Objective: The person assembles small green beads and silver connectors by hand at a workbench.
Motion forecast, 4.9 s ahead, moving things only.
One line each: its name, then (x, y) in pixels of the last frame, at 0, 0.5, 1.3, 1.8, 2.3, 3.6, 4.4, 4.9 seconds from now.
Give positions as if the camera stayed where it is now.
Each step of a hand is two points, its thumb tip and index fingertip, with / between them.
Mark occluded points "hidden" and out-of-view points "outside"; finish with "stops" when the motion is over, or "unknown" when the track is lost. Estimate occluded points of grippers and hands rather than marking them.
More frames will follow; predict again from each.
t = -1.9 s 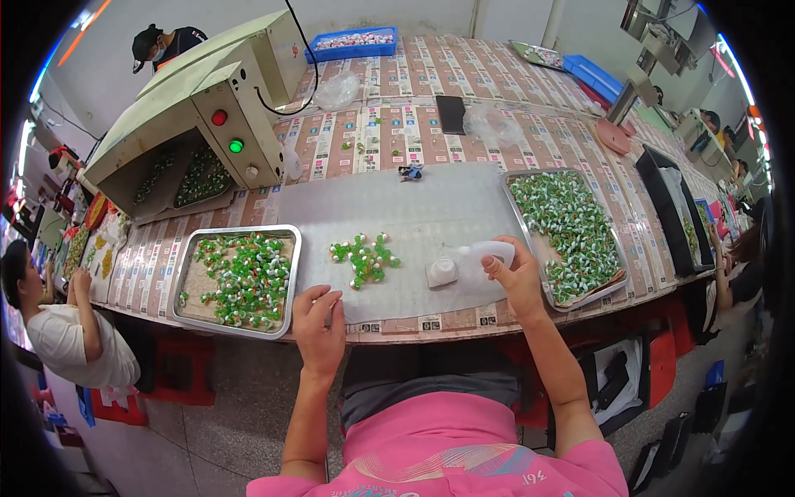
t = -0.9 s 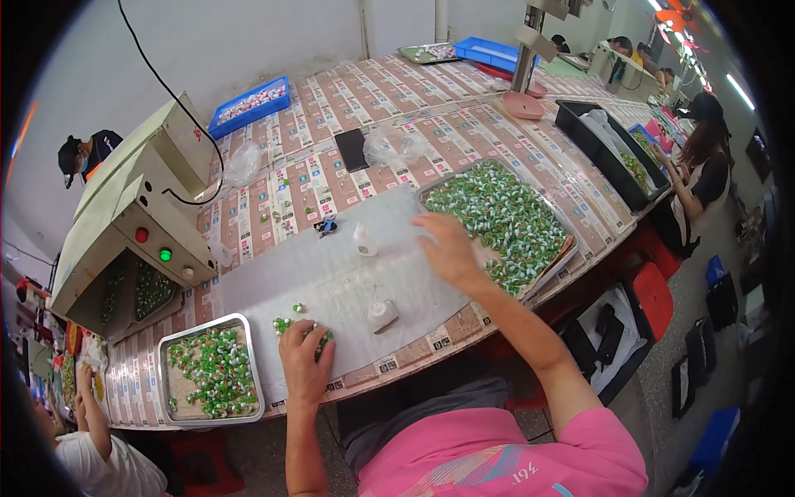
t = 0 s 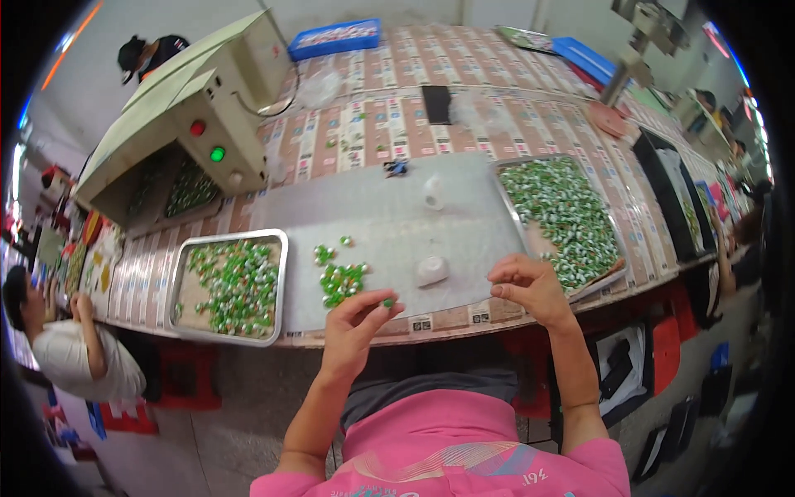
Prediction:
green bead: (388, 303) (374, 321) (358, 332) (395, 327) (414, 330) (249, 316) hidden hidden
small silver-green connector: (493, 285) (425, 289) (396, 276) (407, 324) (420, 328) hidden hidden hidden
small silver-green connector: hidden hidden hidden hidden hidden hidden (459, 304) (433, 269)
left hand: (385, 312)/(387, 296) (364, 325)/(372, 312) (357, 337)/(360, 321) (391, 332)/(391, 318) (409, 336)/(409, 324) (251, 315)/(246, 304) (314, 288)/(315, 277) (316, 288)/(316, 277)
right hand: (494, 291)/(493, 279) (431, 295)/(427, 285) (405, 284)/(398, 271) (414, 331)/(412, 320) (426, 333)/(422, 322) (570, 245)/(564, 237) (466, 307)/(460, 295) (443, 274)/(436, 264)

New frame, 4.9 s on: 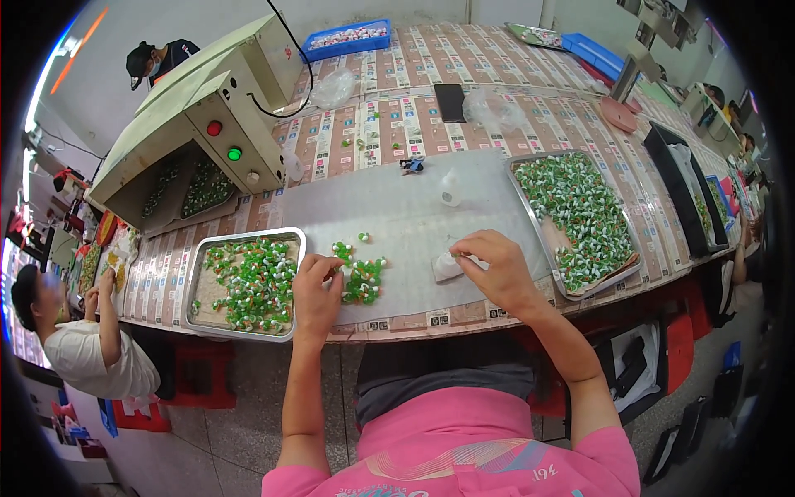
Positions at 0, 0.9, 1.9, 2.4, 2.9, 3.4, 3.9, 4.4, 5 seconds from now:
green bead: (338, 270) (440, 310) (481, 316) (269, 301) hidden hidden hidden hidden hidden
small silver-green connector: (455, 255) (452, 309) (484, 315) hidden hidden hidden hidden hidden hidden
green bead: hidden hidden hidden hidden hidden (348, 297) (387, 309) (415, 307) (434, 309)
small silver-green connector: hidden hidden hidden hidden (517, 253) (469, 261) (449, 254) (433, 305) (441, 307)
left hand: (340, 275)/(339, 264) (435, 313)/(435, 300) (471, 319)/(472, 309) (271, 303)/(268, 293) (310, 298)/(308, 285) (349, 302)/(347, 292) (384, 314)/(382, 301) (415, 313)/(411, 299) (431, 315)/(427, 302)
right hand: (464, 259)/(458, 249) (461, 316)/(456, 303) (495, 318)/(489, 306) (588, 231)/(582, 228) (523, 257)/(520, 248) (480, 270)/(474, 259) (458, 259)/(453, 251) (443, 309)/(437, 296) (449, 311)/(444, 300)

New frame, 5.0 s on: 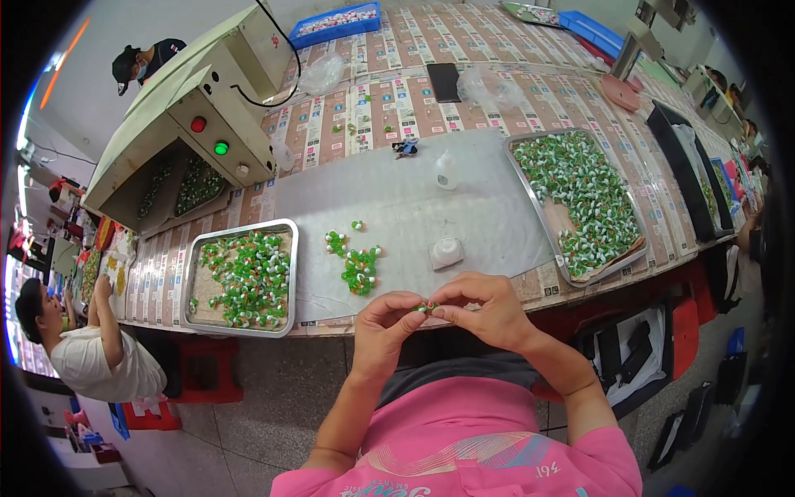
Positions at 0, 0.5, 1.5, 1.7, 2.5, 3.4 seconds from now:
green bead: (424, 309) (434, 317) (245, 297) hidden hidden hidden
green bead: hidden hidden hidden hidden (324, 278) (363, 307)
small silver-green connector: hidden hidden hidden hidden (476, 264) (424, 251)
left hand: (420, 316)/(416, 302) (431, 324)/(426, 311) (248, 300)/(242, 287) (269, 299)/(264, 287) (325, 288)/(322, 273) (359, 314)/(360, 300)
right hand: (440, 313)/(434, 300) (446, 317)/(441, 308) (582, 207)/(575, 201) (570, 206)/(565, 201) (483, 269)/(479, 258) (434, 259)/(427, 246)

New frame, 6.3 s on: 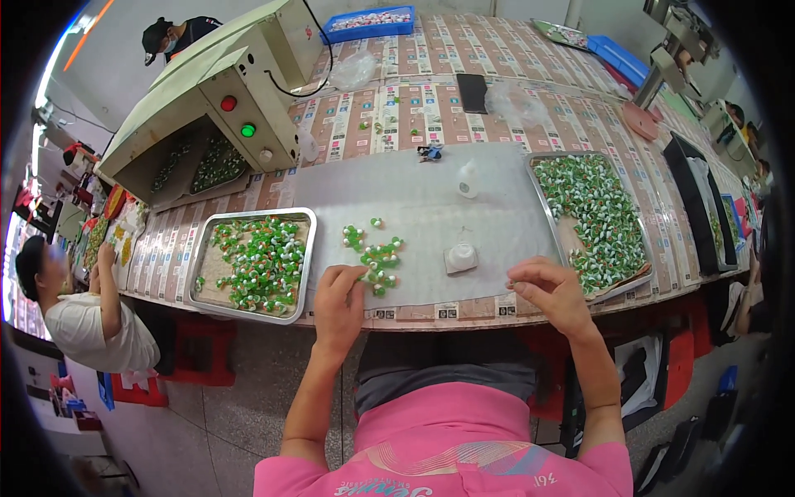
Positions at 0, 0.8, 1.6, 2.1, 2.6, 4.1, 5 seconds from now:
green bead: (365, 276) (387, 322) (446, 314) (460, 315) (373, 276) hidden hidden
small silver-green connector: (511, 283) (445, 251) (454, 313) (464, 314) hidden hidden hidden
green bead: hidden hidden hidden hidden hidden (362, 238) (371, 287)
small silver-green connector: hidden hidden hidden hidden hidden (487, 254) (445, 258)
left hand: (359, 285)/(364, 272) (385, 327)/(387, 312) (439, 317)/(441, 304) (455, 320)/(456, 309) (363, 288)/(361, 278) (359, 249)/(361, 244) (367, 291)/(370, 276)
right hand: (517, 286)/(513, 274) (457, 256)/(451, 248) (463, 317)/(456, 303) (470, 320)/(466, 305) (572, 261)/(571, 248) (495, 263)/(491, 248) (454, 269)/(448, 255)

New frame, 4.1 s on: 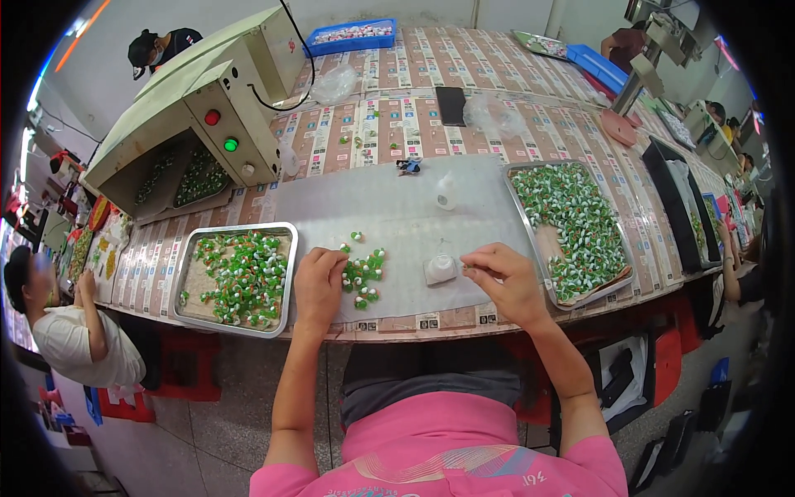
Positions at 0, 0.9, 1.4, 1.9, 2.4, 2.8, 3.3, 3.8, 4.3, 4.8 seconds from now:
green bead: (344, 252) (354, 300) (404, 318) (416, 322) (441, 324) hidden hidden hidden hidden hidden
small silver-green connector: (465, 266) (425, 271) (418, 319) (422, 321) hidden hidden hidden hidden hidden hidden
green bead: hidden hidden hidden hidden hidden hidden hidden hidden (353, 286) (388, 328)
small silver-green connector: hidden hidden hidden hidden hidden hidden hidden (541, 247) (492, 278) (441, 261)
left hand: (342, 263)/(343, 258) (350, 303)/(353, 289) (401, 322)/(401, 309) (412, 326)/(411, 315) (434, 330)/(435, 320) (322, 296)/(322, 285) (271, 299)/(265, 283) (332, 287)/(333, 273) (353, 294)/(354, 279) (385, 332)/(392, 320)
right hand: (472, 274)/(468, 260) (433, 280)/(427, 268) (426, 325)/(424, 311) (429, 325)/(425, 313) (450, 330)/(446, 316) (574, 253)/(571, 242) (576, 248)/(573, 241) (548, 250)/(545, 241) (497, 283)/(490, 272) (452, 265)/(445, 256)

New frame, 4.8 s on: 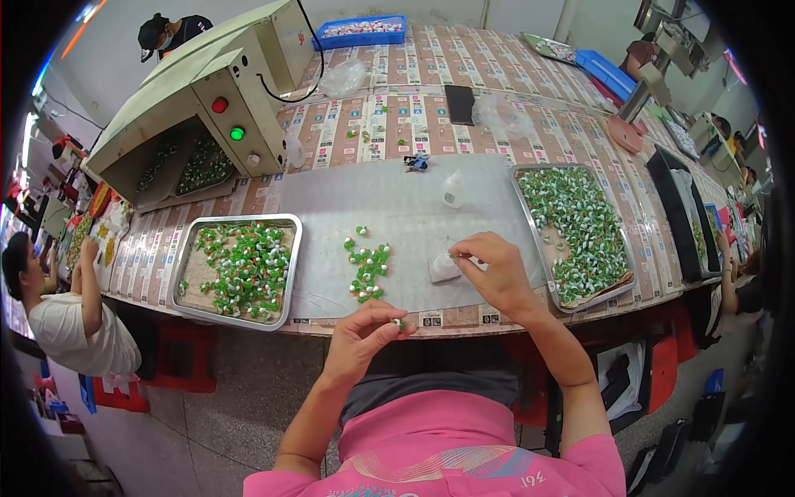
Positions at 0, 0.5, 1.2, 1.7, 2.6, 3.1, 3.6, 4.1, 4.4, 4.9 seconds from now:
green bead: (397, 323) (415, 315) (449, 317) (453, 324) (448, 332) hidden hidden hidden hidden hidden
small silver-green connector: (453, 256) (445, 283) (455, 314) (457, 323) (453, 332) hidden hidden hidden hidden hidden
small silver-green connector: hidden hidden hidden hidden hidden hidden hidden (491, 279) (465, 261) (451, 254)
left hand: (395, 327)/(402, 314) (410, 320)/(413, 304) (442, 324)/(442, 311) (446, 331)/(448, 322) (443, 339)/(445, 325) (344, 289)/(343, 280) (250, 278)/(243, 264) (350, 291)/(357, 283) (359, 294)/(364, 286) (350, 300)/(350, 290)
right hand: (463, 261)/(458, 251) (456, 288)/(450, 275) (462, 320)/(456, 309) (459, 329)/(458, 320) (456, 339)/(458, 330) (545, 265)/(546, 255) (561, 240)/(559, 234) (494, 283)/(491, 272) (474, 271)/(470, 261) (459, 259)/(455, 251)

